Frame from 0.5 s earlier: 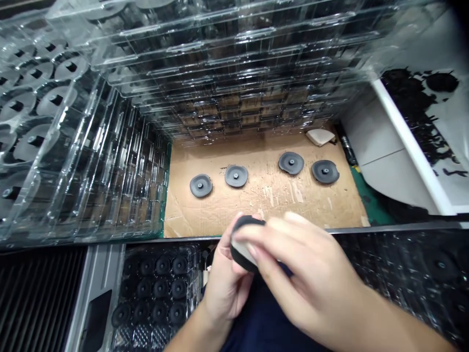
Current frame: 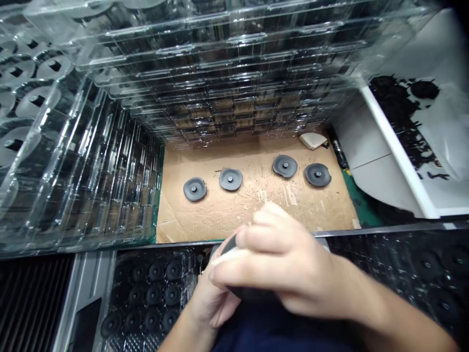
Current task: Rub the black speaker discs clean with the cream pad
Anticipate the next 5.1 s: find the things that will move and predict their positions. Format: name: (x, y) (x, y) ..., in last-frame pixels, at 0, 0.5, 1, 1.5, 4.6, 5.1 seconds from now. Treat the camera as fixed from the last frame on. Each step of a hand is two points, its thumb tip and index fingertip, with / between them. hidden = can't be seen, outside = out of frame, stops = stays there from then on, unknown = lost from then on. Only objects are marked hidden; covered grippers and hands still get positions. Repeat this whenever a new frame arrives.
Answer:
cream triangular pad: (230, 255) (257, 209) stops
black speaker disc: (237, 254) (231, 261) (252, 269) (266, 306) hidden hidden
right hand: (248, 253)/(224, 260) (268, 211)/(256, 205) (276, 234)/(263, 227) (280, 318)/(268, 296) unknown

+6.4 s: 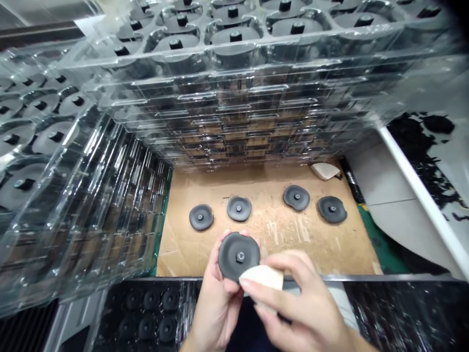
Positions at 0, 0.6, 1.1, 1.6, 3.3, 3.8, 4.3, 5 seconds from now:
cream triangular pad: (262, 279) (269, 254) (274, 340) (269, 344) outside (306, 348) (264, 332) (289, 270)
black speaker disc: (240, 257) (246, 280) (234, 321) (236, 325) (248, 313) (277, 351) (268, 317) (258, 283)
left hand: (235, 278)/(230, 233) (229, 308)/(233, 248) outside/(229, 270) outside/(218, 281) (258, 334)/(246, 273) outside/(264, 287) unknown
right hand: (268, 279)/(248, 269) (273, 281)/(251, 278) (281, 322)/(256, 317) (280, 346)/(254, 333) outside outside (293, 328)/(264, 339) (290, 268)/(281, 257)

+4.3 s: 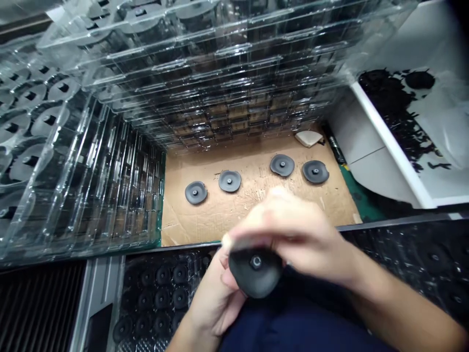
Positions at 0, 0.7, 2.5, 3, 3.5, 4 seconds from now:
cream triangular pad: (233, 241) (273, 225) (283, 208) (262, 229) (255, 248) (247, 223)
black speaker disc: (247, 248) (242, 229) (248, 264) (251, 264) (249, 251) (248, 241)
right hand: (256, 236)/(235, 249) (274, 223)/(267, 217) (280, 211)/(267, 205) (281, 234)/(256, 227) (260, 243)/(235, 250) (267, 219)/(242, 225)

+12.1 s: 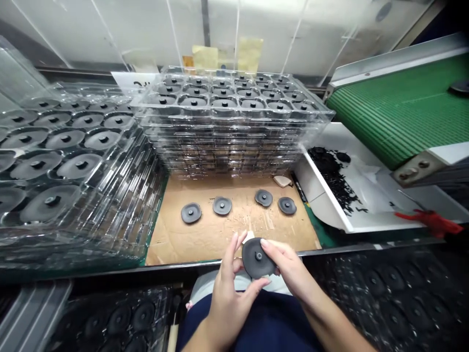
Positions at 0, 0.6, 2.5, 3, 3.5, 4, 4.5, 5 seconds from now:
cream triangular pad: (250, 236) (250, 236) (250, 236) (250, 236) (250, 236) (243, 245) (235, 256) (242, 259)
black speaker disc: (259, 258) (275, 251) hidden hidden hidden hidden hidden hidden
black speaker disc: (462, 88) (462, 88) (348, 186) (243, 258) (222, 266) (208, 247) (230, 252) (246, 259)
left hand: (261, 279)/(235, 236) (266, 265)/(253, 233) (277, 254)/(281, 250) (223, 250)/(238, 238) (202, 267)/(218, 244) (198, 252)/(204, 234) (236, 253)/(235, 237) (260, 261)/(249, 236)
right hand: (260, 240)/(255, 258) (283, 247)/(281, 260) (366, 166)/(334, 167) (246, 234)/(226, 256) (234, 243)/(215, 278) (240, 247)/(237, 243) (235, 252)/(219, 253) (262, 262)/(245, 256)

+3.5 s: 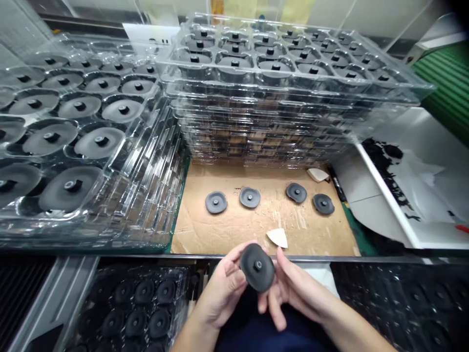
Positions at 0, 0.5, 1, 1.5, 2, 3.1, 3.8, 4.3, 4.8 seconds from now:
cream triangular pad: (278, 238) (273, 242) (292, 270) (307, 280) hidden hidden (302, 286) (301, 229) (328, 271)
black speaker disc: (257, 267) (264, 252) (396, 279) hidden (445, 294) (297, 238) (385, 255) (389, 257) (416, 253)
left hand: (245, 274)/(254, 243) (237, 253)/(235, 228) (285, 262)/(276, 239) (326, 282)/(298, 242) (340, 291)/(333, 287) (247, 251)/(249, 228) (299, 278)/(280, 238) (294, 282)/(288, 240) (304, 268)/(285, 236)
right hand: (274, 246)/(249, 278) (273, 245)/(267, 239) (296, 270)/(275, 267) (338, 289)/(316, 279) (341, 279)/(312, 291) (276, 245)/(267, 238) (317, 286)/(296, 284) (307, 230)/(294, 217) (374, 279)/(335, 272)

